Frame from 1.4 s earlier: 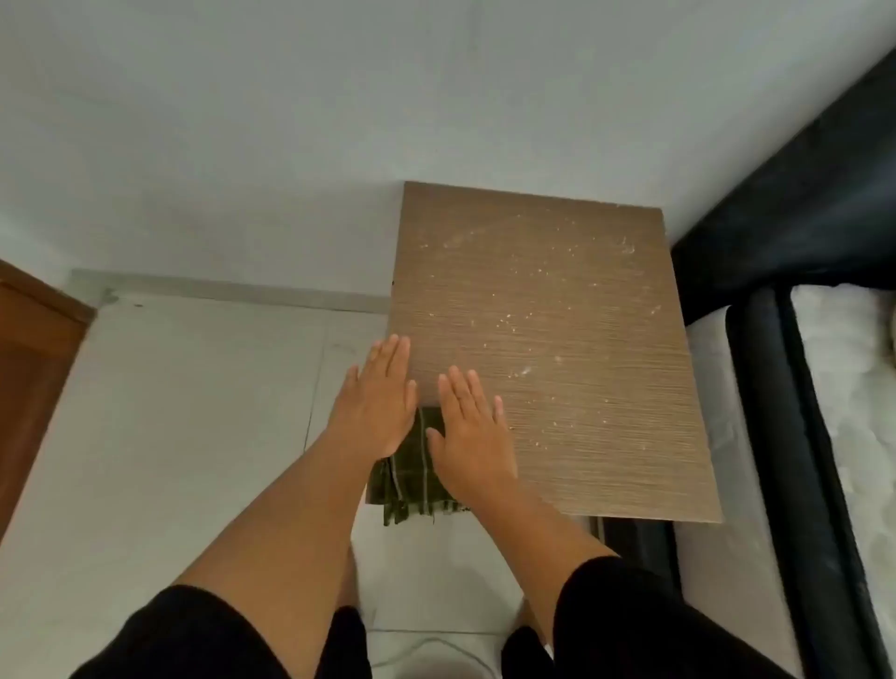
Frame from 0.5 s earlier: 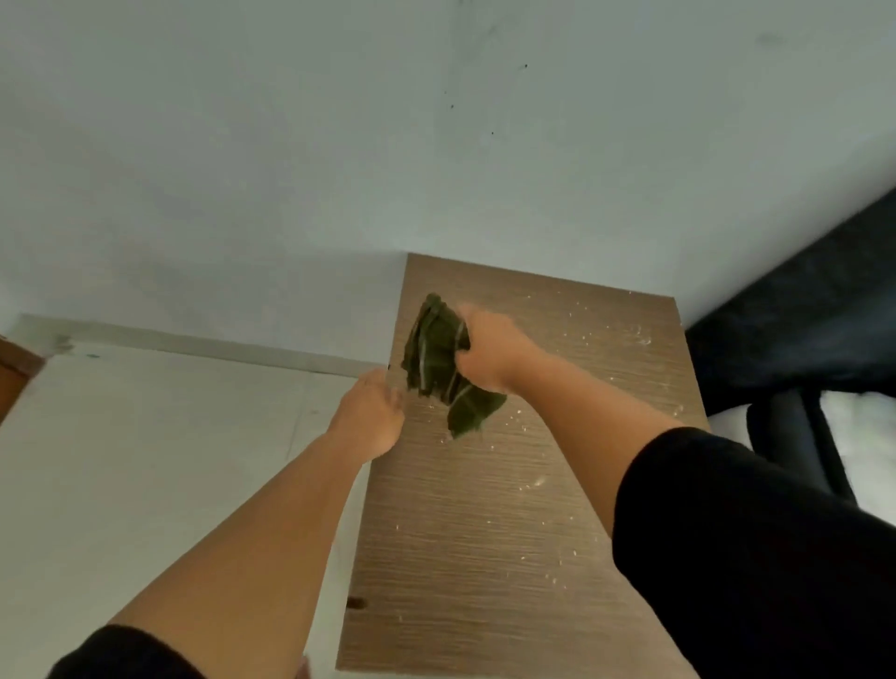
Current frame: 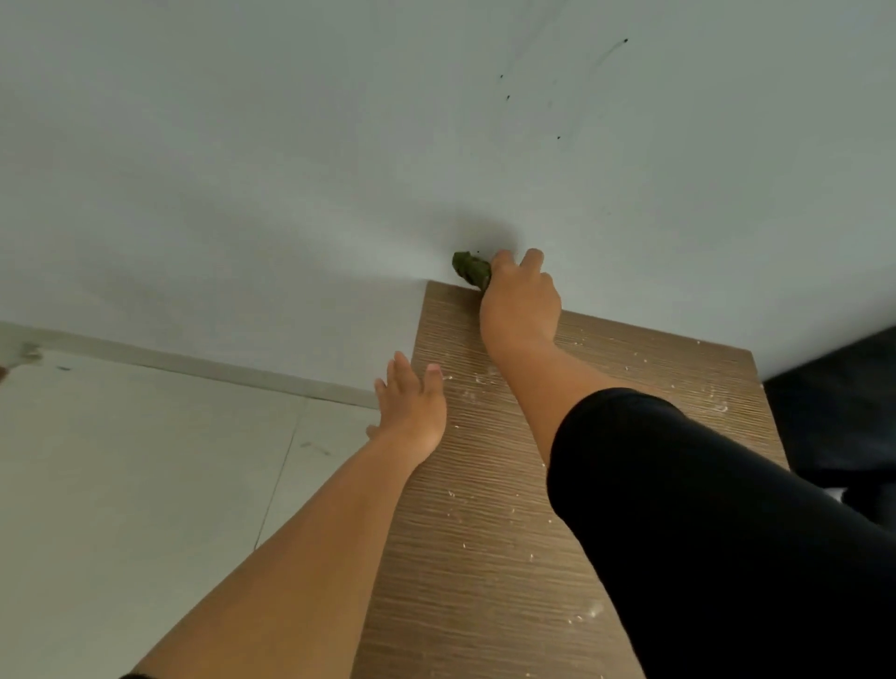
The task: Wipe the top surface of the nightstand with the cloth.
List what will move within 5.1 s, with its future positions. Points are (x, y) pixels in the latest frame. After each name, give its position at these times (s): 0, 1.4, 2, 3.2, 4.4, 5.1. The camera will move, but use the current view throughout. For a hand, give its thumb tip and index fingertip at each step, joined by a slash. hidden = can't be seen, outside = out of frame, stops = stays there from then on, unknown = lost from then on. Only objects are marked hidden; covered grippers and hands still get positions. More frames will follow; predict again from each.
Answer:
dark green striped cloth: (475, 272) (416, 564) outside (561, 325) (528, 471) outside
left hand: (431, 366)/(396, 351) (321, 485)/(394, 510) (312, 669)/(354, 666) (500, 374)/(481, 354) (490, 428)/(476, 399) (532, 653)/(495, 604)
right hand: (510, 285)/(505, 265) (433, 561)/(393, 509) outside (578, 331)/(558, 295) (537, 467)/(511, 439) outside

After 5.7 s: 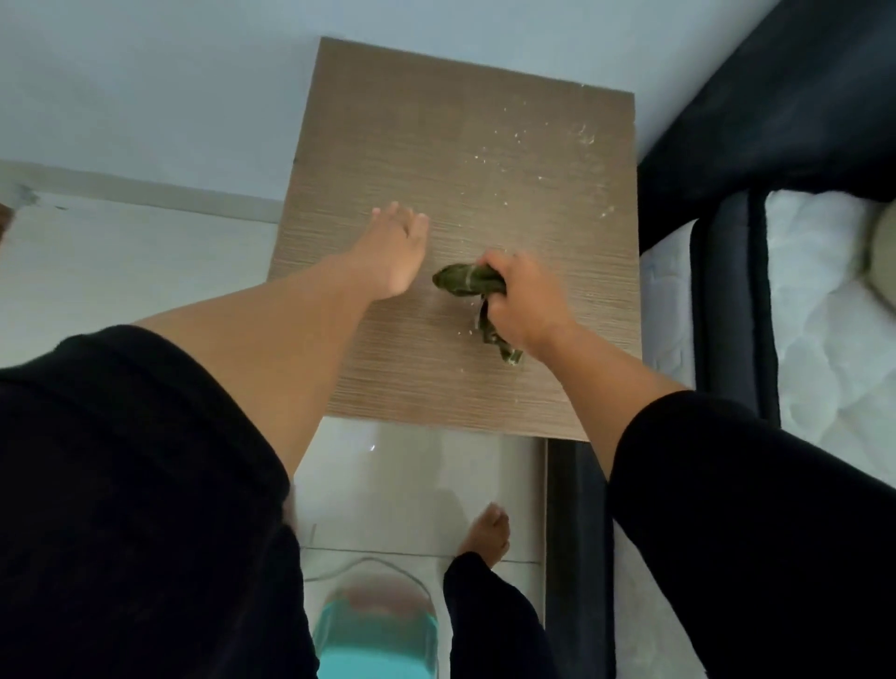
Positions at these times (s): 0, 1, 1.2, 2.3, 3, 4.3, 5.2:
dark green striped cloth: (477, 284) (479, 58) (464, 59) (444, 238) (441, 414) (554, 79) (520, 139)
left hand: (420, 216)/(408, 212) (448, 122)/(441, 79) (448, 119)/(438, 76) (400, 203)/(413, 155) (452, 297)/(447, 245) (510, 132)/(499, 98) (496, 133)/(501, 97)
right hand: (494, 284)/(468, 270) (482, 74)/(486, 47) (467, 55)/(473, 50) (455, 241)/(448, 226) (455, 422)/(444, 409) (569, 75)/(564, 60) (534, 139)/(527, 131)

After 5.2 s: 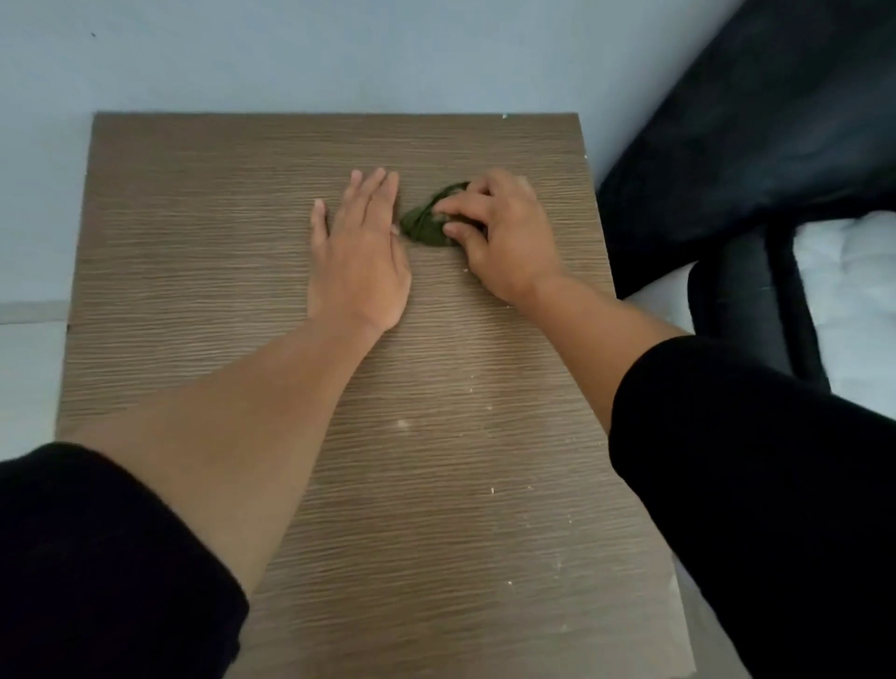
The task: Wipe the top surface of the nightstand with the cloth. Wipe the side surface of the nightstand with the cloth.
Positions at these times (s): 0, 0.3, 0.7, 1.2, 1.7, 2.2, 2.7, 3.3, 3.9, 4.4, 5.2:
dark green striped cloth: (428, 224) (451, 354) (479, 562) outside (554, 362) (539, 133) (512, 125) (543, 345) (583, 629) outside (698, 615)
left hand: (389, 224)/(387, 167) (410, 258)/(401, 207) (442, 399)/(426, 336) (482, 449)/(465, 379) (482, 321)/(469, 262) (489, 204)/(462, 166) (483, 205)/(460, 165) (497, 228)/(494, 207) (551, 497)/(540, 422) (616, 583)/(618, 501) (662, 542)/(654, 474)
right hand: (447, 222)/(435, 209) (472, 372)/(460, 353) (499, 593)/(485, 566) outside (574, 367)/(562, 336) (558, 127)/(545, 106) (534, 118)/(511, 109) (570, 355)/(547, 343) (616, 649)/(591, 629) outside (702, 601)/(675, 572)

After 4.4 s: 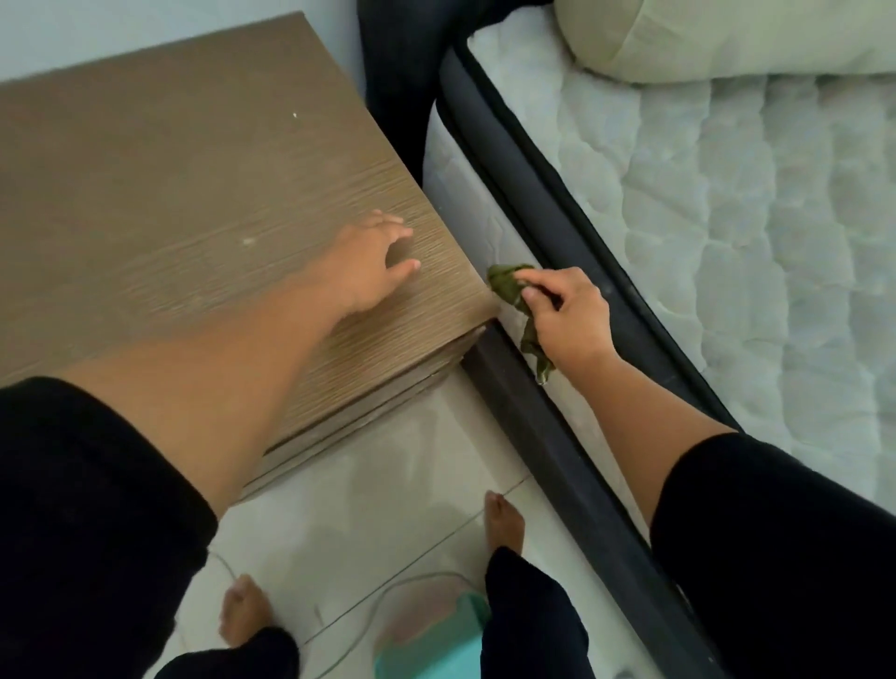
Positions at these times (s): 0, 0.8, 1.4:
dark green striped cloth: (521, 297) (499, 283) (466, 351)
left hand: (417, 258)/(409, 223) (452, 242)/(437, 210) (402, 346)/(390, 302)
right hand: (527, 284)/(512, 269) (488, 263)/(466, 255) (471, 341)/(471, 323)

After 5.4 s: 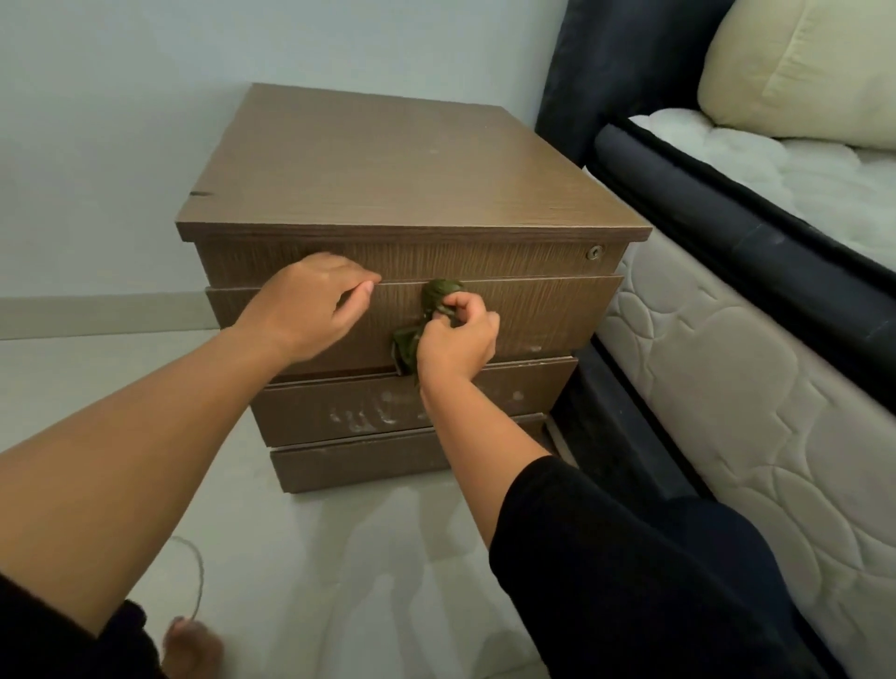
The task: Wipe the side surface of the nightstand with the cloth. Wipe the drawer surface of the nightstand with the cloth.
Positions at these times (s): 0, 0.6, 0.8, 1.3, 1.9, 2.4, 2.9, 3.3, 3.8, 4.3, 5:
dark green striped cloth: (423, 321) (238, 323) (211, 408) (308, 340) (477, 338) (544, 346) (569, 389) (553, 392) (512, 402) (390, 412) (266, 420)
left hand: (364, 281)/(372, 271) (204, 292)/(227, 284) (191, 300)/(217, 287) (211, 327)/(218, 288) (356, 330)/(357, 285) (457, 334)/(464, 285) (478, 403)/(492, 364) (471, 394)/(470, 353) (437, 394)/(437, 360) (322, 393)/(327, 375) (225, 392)/(239, 384)
right hand: (440, 318)/(437, 301) (254, 330)/(242, 316) (229, 388)/(218, 372) (261, 392)/(258, 384) (439, 372)/(451, 376) (546, 354)/(550, 370) (593, 374)/(590, 360) (571, 374)/(576, 360) (522, 381)/(528, 356) (401, 399)/(403, 371) (287, 444)/(262, 432)

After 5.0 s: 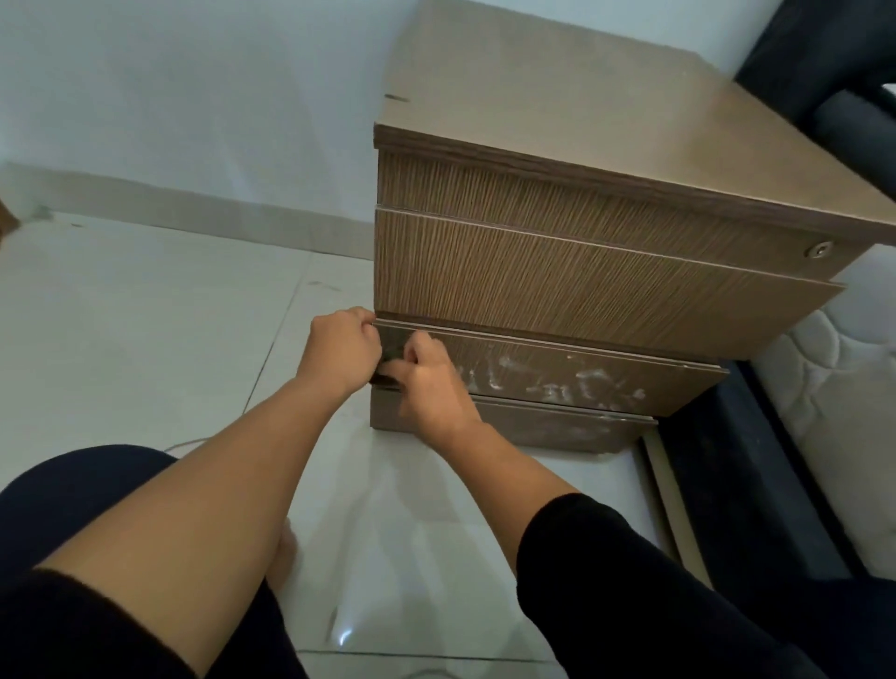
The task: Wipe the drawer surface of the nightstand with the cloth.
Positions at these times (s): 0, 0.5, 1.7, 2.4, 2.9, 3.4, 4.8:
dark green striped cloth: (391, 356) (430, 333) (658, 380) (681, 434) (655, 412) (618, 410) (317, 437)
left hand: (361, 318)/(370, 313) (352, 317)/(371, 313) (560, 390)/(591, 339) (578, 391)/(606, 340) (563, 380)/(597, 332) (533, 378)/(571, 331) (335, 350)/(373, 300)
right hand: (407, 384)/(384, 367) (398, 363)/(405, 370) (661, 389)/(633, 400) (702, 441)/(716, 423) (689, 410)/(701, 395) (647, 403)/(659, 388) (338, 412)/(329, 413)

